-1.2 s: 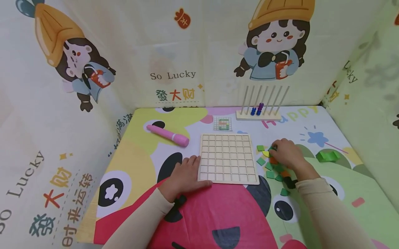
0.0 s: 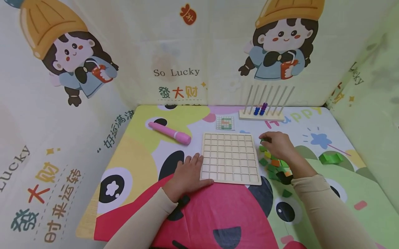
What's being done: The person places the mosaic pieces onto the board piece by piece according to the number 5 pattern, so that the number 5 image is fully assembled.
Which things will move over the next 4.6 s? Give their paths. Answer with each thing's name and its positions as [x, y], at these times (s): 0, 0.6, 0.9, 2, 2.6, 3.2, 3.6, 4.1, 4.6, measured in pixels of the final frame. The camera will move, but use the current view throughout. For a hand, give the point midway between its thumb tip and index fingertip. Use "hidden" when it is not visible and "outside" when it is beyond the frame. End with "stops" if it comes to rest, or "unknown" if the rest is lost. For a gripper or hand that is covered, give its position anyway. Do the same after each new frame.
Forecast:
dark green rounded mosaic tile: [262, 141] [243, 137] [233, 138] [219, 143] stops
right hand: [262, 141] [242, 138] [232, 139] [219, 143] [221, 139] [253, 143] [281, 151] [293, 162] [294, 162]

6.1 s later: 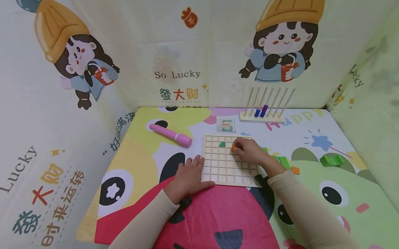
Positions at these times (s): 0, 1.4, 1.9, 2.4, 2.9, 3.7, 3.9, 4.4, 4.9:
orange square mosaic tile: [234, 149] [221, 150] stops
orange square mosaic tile: [295, 170] [295, 170] [295, 170] [295, 170] [296, 169] [295, 166] [285, 161] [257, 154] [235, 154]
right hand: [233, 150] [221, 150] [235, 151] [280, 158] [296, 172] [296, 169] [287, 163] [258, 156] [235, 155]

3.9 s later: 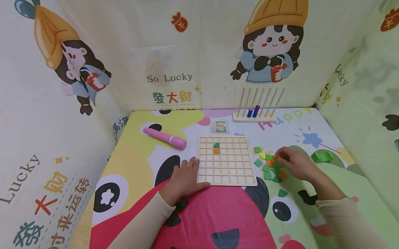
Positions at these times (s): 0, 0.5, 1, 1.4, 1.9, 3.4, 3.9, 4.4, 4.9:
orange square mosaic tile: [277, 158] [250, 153] [228, 154] [217, 154] [216, 157] stops
right hand: [278, 161] [250, 155] [228, 155] [218, 155] [217, 157] [237, 160] [274, 168] [284, 178] [285, 178]

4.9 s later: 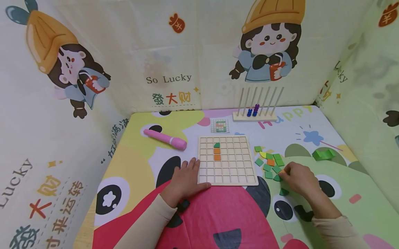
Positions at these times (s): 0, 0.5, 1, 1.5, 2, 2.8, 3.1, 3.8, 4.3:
orange square mosaic tile: [282, 173] [282, 173] [250, 162] [227, 157] stops
right hand: [285, 176] [286, 174] [252, 163] [229, 157] [225, 157] [232, 154] [251, 154] [273, 165] [272, 165]

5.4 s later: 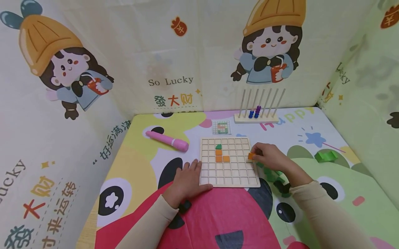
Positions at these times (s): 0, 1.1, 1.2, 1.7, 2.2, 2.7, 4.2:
orange square mosaic tile: [251, 156] [233, 159] stops
right hand: [253, 157] [235, 159] [234, 159] [234, 159] [236, 158] [258, 150] [260, 152]

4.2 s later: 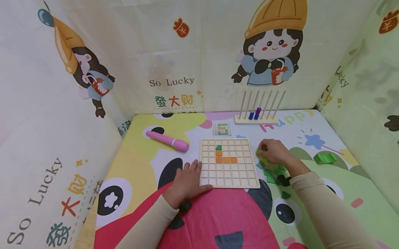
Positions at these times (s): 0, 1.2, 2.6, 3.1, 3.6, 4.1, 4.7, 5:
light green square mosaic tile: [259, 151] [225, 147] stops
light green square mosaic tile: [280, 157] [280, 157] hidden hidden [279, 156] [278, 157] [246, 147] [234, 147]
right hand: [260, 153] [226, 146] [246, 145] [273, 149] [281, 159] [280, 158] [249, 148] [236, 146]

